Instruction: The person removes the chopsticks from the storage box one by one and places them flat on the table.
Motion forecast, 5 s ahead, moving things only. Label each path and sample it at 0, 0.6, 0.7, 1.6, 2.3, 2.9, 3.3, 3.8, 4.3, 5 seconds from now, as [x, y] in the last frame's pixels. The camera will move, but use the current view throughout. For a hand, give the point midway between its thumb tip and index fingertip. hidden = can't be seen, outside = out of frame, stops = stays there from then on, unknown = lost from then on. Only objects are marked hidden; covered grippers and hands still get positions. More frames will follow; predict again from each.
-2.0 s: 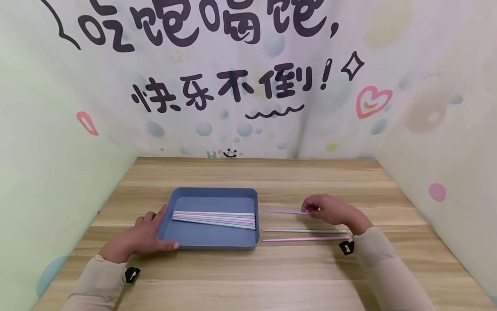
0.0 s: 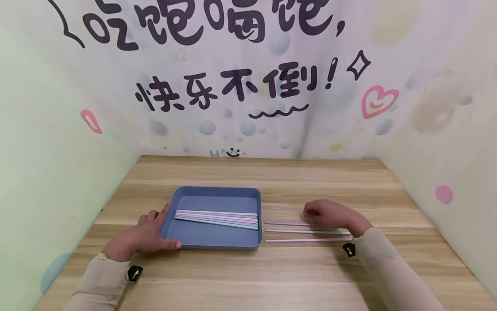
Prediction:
right hand: [308, 218] [268, 200] [261, 198] [222, 195] [216, 207] stops

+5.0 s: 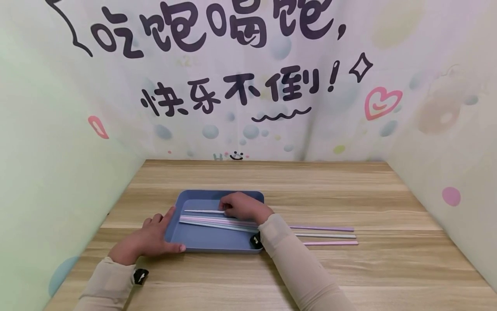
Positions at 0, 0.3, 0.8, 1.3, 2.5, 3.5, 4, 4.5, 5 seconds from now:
pale pink chopstick: [224, 212] [224, 211] [223, 207] [227, 201] [275, 199] [308, 212] [309, 220] stops
right hand: [221, 212] [221, 211] [222, 207] [227, 201] [273, 199] [306, 210] [308, 217] stops

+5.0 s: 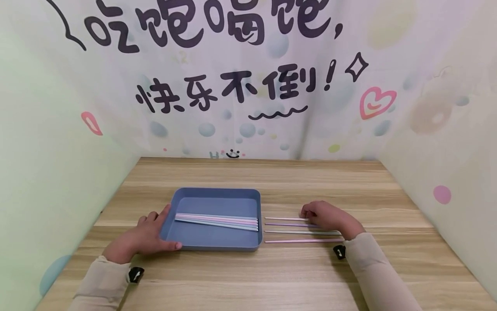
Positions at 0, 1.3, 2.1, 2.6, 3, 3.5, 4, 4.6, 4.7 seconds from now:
right hand: [305, 217] [260, 202] [233, 198] [222, 200] [217, 208] [217, 214] stops

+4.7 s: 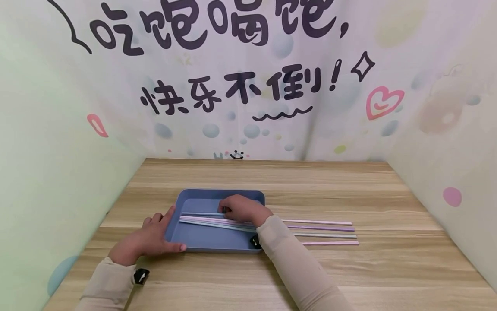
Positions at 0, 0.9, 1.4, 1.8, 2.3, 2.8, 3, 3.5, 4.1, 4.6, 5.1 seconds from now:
light blue chopstick: [222, 214] [223, 211] [224, 206] [228, 201] [244, 199] [265, 202] [272, 203] [290, 206] [304, 210] [309, 214] [310, 216]
right hand: [222, 215] [222, 210] [225, 205] [229, 201] [245, 199] [263, 202] [271, 202] [289, 205] [303, 209] [309, 213] [310, 214]

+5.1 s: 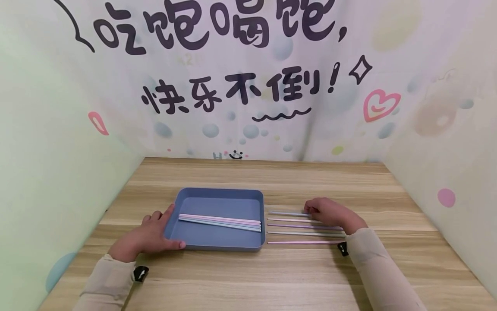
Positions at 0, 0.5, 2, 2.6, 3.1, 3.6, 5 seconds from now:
right hand: [308, 214] [309, 213] [248, 196] [229, 199] [222, 205] [218, 211] [219, 215]

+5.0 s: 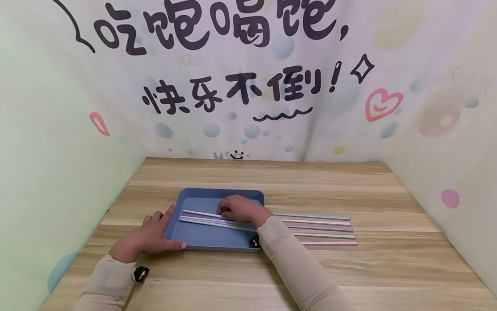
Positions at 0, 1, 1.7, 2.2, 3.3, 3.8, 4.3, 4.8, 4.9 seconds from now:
pale pink chopstick: [222, 216] [223, 214] [221, 213] [224, 204] [282, 196] [304, 200] [312, 207] stops
right hand: [220, 215] [221, 215] [221, 213] [223, 204] [279, 196] [302, 199] [311, 205] [310, 210] [309, 211]

